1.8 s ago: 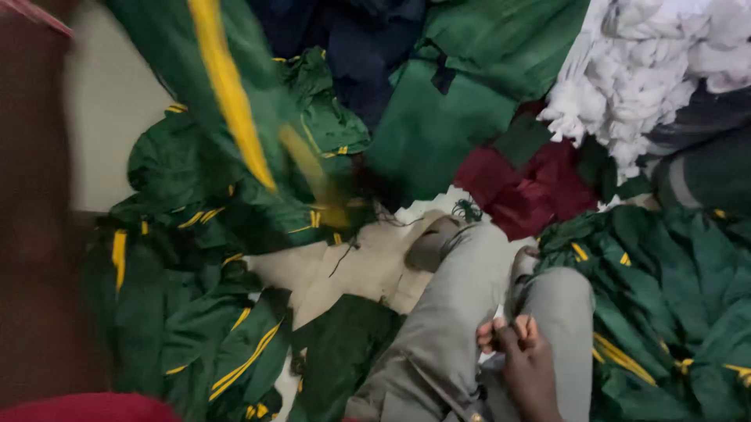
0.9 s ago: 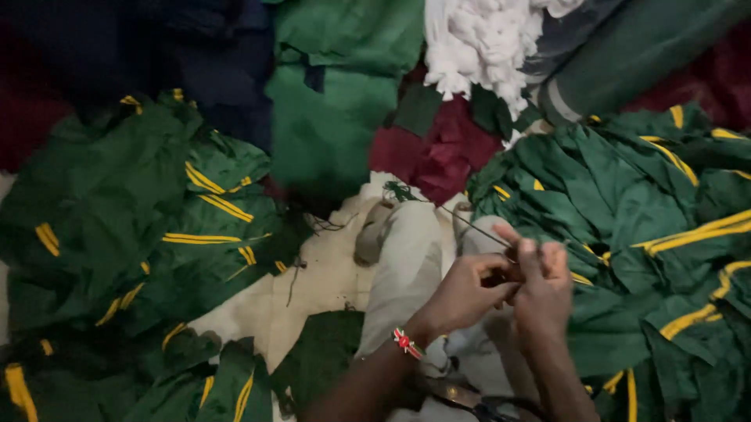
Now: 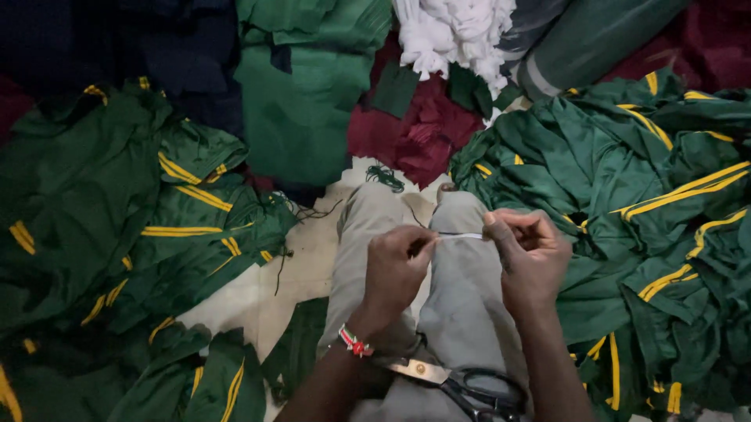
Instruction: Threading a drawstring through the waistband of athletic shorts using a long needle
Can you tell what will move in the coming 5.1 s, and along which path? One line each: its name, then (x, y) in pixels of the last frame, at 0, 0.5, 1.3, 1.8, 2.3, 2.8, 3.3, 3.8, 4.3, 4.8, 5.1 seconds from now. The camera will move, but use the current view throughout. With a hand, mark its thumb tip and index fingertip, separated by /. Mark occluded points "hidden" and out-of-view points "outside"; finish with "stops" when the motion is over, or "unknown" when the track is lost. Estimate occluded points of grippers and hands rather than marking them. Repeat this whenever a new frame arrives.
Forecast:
long metal needle: (465, 236) (435, 241) (439, 268) (445, 269) (440, 273) (435, 276) (446, 237) (442, 239) (579, 223) (504, 239) (490, 245)
green drawstring: (432, 233) (448, 239) (452, 226) (460, 227) (453, 230) (459, 234) (458, 242) (452, 242) (475, 229) (481, 242) (484, 255)
left hand: (437, 240)/(438, 237) (433, 227)/(435, 227) (449, 233)/(446, 219) (458, 238)/(457, 223) (455, 237)/(454, 221) (460, 240)/(455, 220) (459, 242)/(449, 227) (450, 244)/(449, 226) (431, 233)/(434, 228) (467, 256)/(471, 257) (474, 261)/(483, 254)
right hand: (488, 215)/(499, 219) (461, 227)/(477, 207) (458, 229)/(459, 221) (467, 231)/(460, 238) (459, 234)/(454, 240) (458, 240)/(453, 238) (466, 244)/(464, 239) (449, 236)/(446, 245) (594, 221)/(596, 222) (509, 242)/(486, 224) (494, 245)/(480, 271)

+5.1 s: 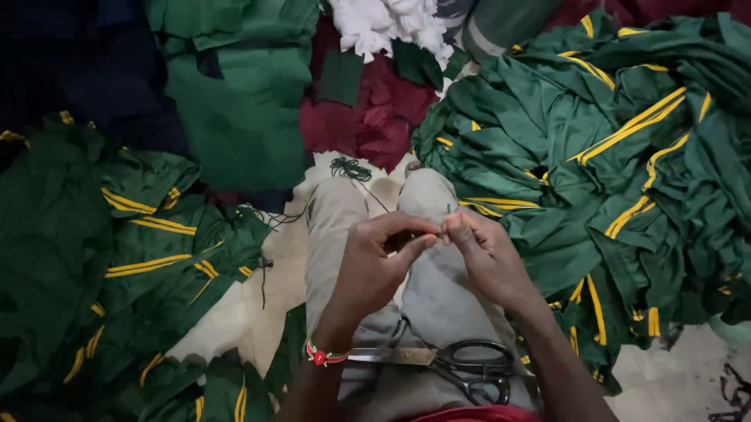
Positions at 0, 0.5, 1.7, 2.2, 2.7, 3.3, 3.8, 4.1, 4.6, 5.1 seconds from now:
long metal needle: (449, 218) hidden (600, 130) hidden hidden (428, 36) (524, 102) (496, 128) (508, 72) (552, 73)
green drawstring: (446, 229) (434, 238) (479, 202) (478, 196) (453, 160) (408, 169) hidden hidden hidden hidden
green shorts with yellow stripes: hidden hidden hidden hidden hidden (375, 59) (364, 97) (370, 122) (424, 138) (373, 144)
left hand: (434, 237)/(441, 229) (433, 239)/(439, 233) (452, 205)/(442, 191) (437, 175)/(427, 183) (434, 170)/(420, 181) (424, 95)/(405, 84) (316, 28)/(324, 29) (328, 32)/(340, 30) (410, 144)/(380, 77) (337, 119)/(341, 116)
right hand: (452, 217)/(445, 245) (437, 227)/(426, 242) (582, 163)/(594, 179) (669, 93)/(685, 98) unknown

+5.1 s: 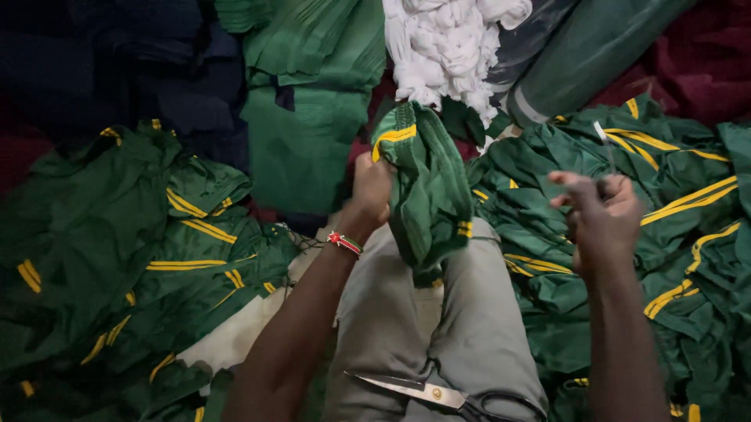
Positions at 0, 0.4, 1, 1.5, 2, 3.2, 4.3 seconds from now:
long metal needle: (607, 150) (534, 166) (582, 143) (503, 159) (483, 160) (526, 192) (506, 221)
green shorts with yellow stripes: (425, 188) (458, 219) (482, 244) (448, 249) (458, 262) (457, 277) (455, 286)
left hand: (396, 161)/(401, 159) (406, 189)/(422, 176) (404, 228)/(412, 184) (435, 194)/(431, 181) (463, 246)/(457, 193) (456, 242)/(470, 205) (456, 257)/(490, 220)
right hand: (563, 177)/(587, 188) (514, 206)/(534, 203) (560, 198)/(584, 189) (468, 220)/(499, 204) (485, 224)/(501, 205) (554, 205)/(556, 238) (538, 211)/(562, 247)

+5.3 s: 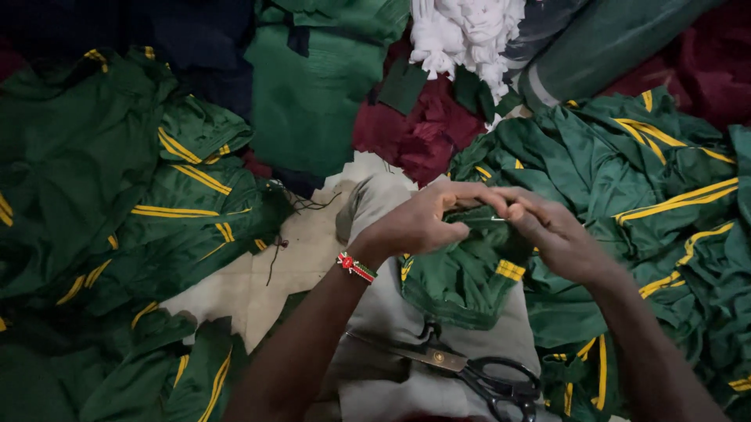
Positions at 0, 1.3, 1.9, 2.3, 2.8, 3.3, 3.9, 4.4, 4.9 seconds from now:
green shorts with yellow stripes: (464, 267) (471, 265) (466, 257) (476, 247) (480, 245) (462, 249) (463, 256) (481, 253) (469, 270)
left hand: (462, 230)/(512, 208) (478, 213)/(483, 203) (468, 212)/(469, 217) (484, 201)/(464, 208) (477, 185)/(485, 189) (467, 198)/(475, 194) (480, 208)/(483, 197) (471, 219)/(478, 226) (477, 236)/(467, 245)
right hand: (514, 207)/(486, 192) (477, 203)/(480, 185) (491, 202)/(492, 207) (545, 190)/(493, 199) (558, 195)/(557, 163) (471, 204)/(479, 189) (485, 207)/(483, 189) (516, 205)/(522, 207) (488, 221)/(499, 229)

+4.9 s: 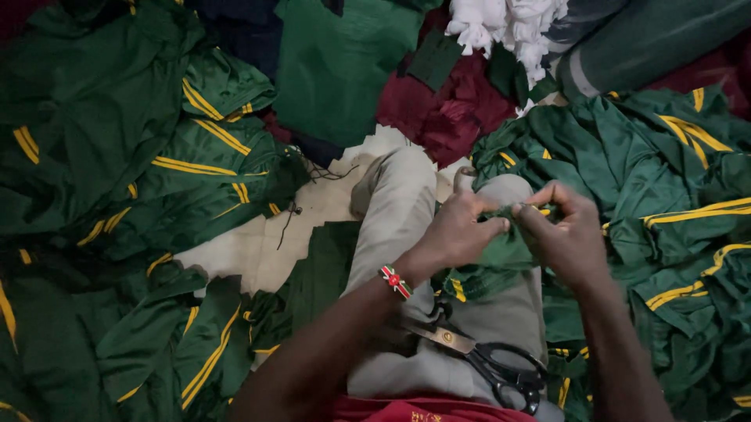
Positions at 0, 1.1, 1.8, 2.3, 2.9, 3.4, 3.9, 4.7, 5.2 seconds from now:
green shorts with yellow stripes: (493, 256) (519, 252) (515, 245) (506, 247) (513, 248) (458, 189) (500, 186) (526, 222) (521, 208)
left hand: (506, 221)/(495, 230) (545, 197)/(552, 199) (511, 205)/(526, 195) (484, 199)/(510, 187) (546, 198)/(532, 196) (440, 163)/(433, 149) (482, 155)/(451, 175) (532, 177)/(533, 172) (488, 183)/(513, 169)
right hand: (518, 207)/(530, 217) (552, 199)/(549, 203) (572, 200)/(569, 202) (544, 200)/(554, 199) (579, 183)/(542, 174) (720, 191)/(708, 198) (571, 173)/(570, 163) (546, 157)/(563, 153) (579, 177)/(584, 182)

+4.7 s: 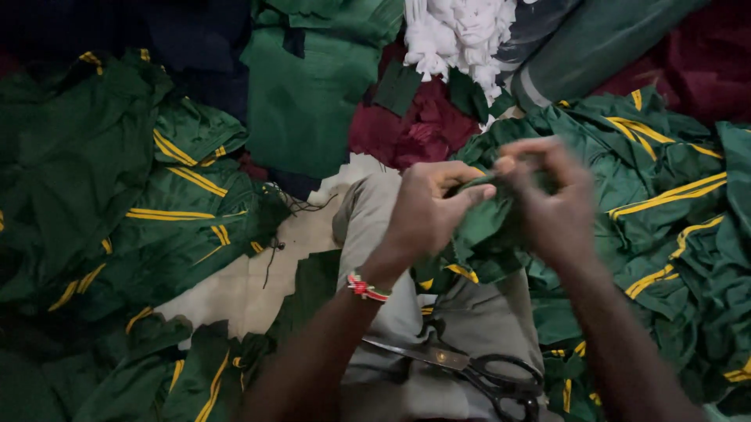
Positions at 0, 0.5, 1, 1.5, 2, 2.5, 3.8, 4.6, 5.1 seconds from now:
green shorts with yellow stripes: (487, 229) (484, 216) (479, 219) (494, 221) (495, 229) (504, 218) (489, 236) (490, 235) (486, 240)
left hand: (486, 186)/(487, 182) (448, 197)/(468, 181) (466, 195)/(473, 185) (491, 201)/(483, 207) (497, 194)/(499, 208) (462, 205)/(462, 214) (471, 191)/(485, 172) (478, 197)/(490, 184) (490, 210)/(503, 209)
right hand: (494, 168)/(508, 162) (531, 182)/(536, 185) (486, 177)/(499, 163) (523, 174)/(533, 179) (538, 185)/(500, 191) (577, 181)/(582, 195) (482, 191)/(490, 168) (485, 200)/(489, 183) (503, 197)/(511, 200)

